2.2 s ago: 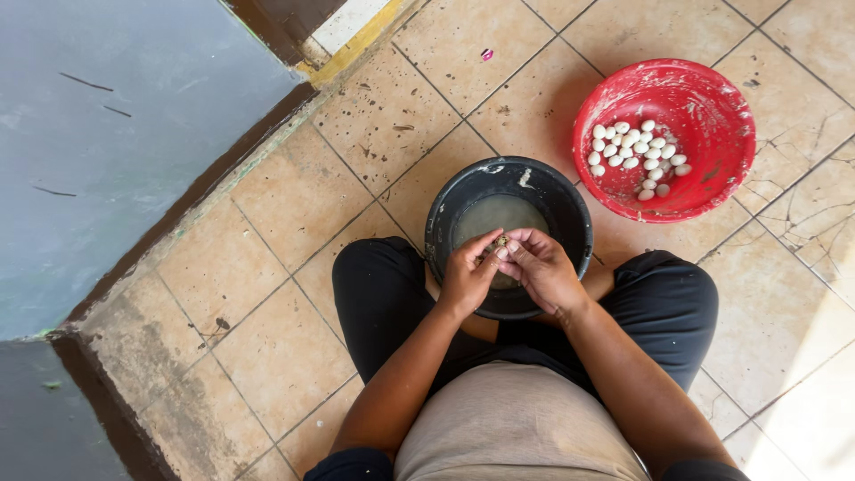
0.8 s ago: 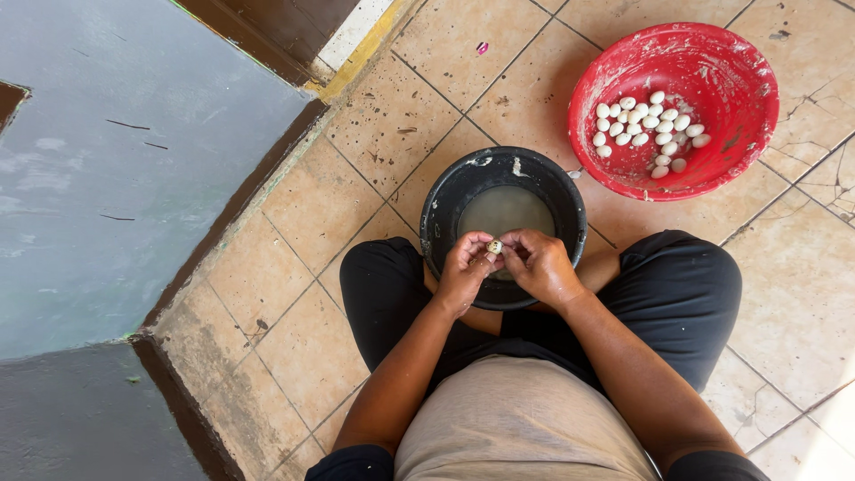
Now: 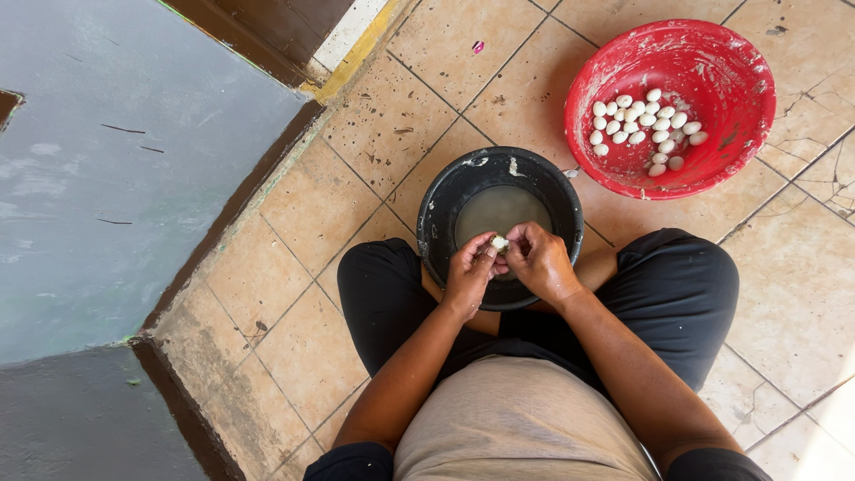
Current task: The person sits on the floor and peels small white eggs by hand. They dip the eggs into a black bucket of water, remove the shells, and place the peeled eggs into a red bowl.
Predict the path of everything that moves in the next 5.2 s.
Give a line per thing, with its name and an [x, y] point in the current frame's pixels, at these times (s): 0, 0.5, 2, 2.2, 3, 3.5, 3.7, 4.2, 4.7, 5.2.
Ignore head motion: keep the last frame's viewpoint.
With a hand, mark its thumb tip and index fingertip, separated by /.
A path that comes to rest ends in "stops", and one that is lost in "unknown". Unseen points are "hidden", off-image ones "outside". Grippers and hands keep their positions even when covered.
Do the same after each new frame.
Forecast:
right hand: [512, 247]/[514, 239] [510, 247]/[509, 238] [503, 250]/[500, 242] [502, 253]/[499, 245] [504, 253]/[502, 242] [510, 249]/[506, 243] [513, 248]/[509, 244] [521, 251]/[519, 246] [537, 233]/[533, 225] [512, 247]/[511, 236]

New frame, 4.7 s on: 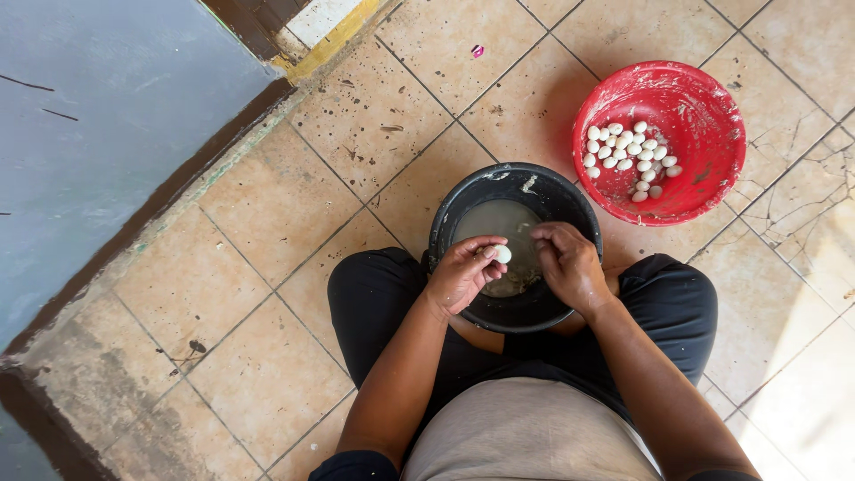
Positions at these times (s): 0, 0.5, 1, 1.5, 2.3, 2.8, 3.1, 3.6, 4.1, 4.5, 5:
small quail egg: [502, 254] [506, 248] [510, 249] [517, 251] [517, 260] [520, 259] [518, 258] [522, 263] [525, 263] [525, 254] [522, 248]
left hand: [491, 252]/[504, 243] [493, 249]/[500, 238] [503, 252]/[505, 242] [508, 253]/[514, 243] [507, 254]/[514, 249] [508, 251]/[520, 249] [521, 260]/[522, 249] [518, 261]/[529, 252] [522, 263]/[529, 250] [520, 257]/[532, 244] [514, 250]/[522, 236]
right hand: [540, 242]/[536, 234] [516, 256]/[514, 245] [521, 251]/[521, 244] [527, 252]/[527, 247] [527, 265]/[525, 255] [529, 257]/[530, 253] [529, 258]/[533, 253] [540, 251]/[541, 245] [531, 259]/[527, 252] [538, 246]/[536, 240] [528, 258]/[531, 246]

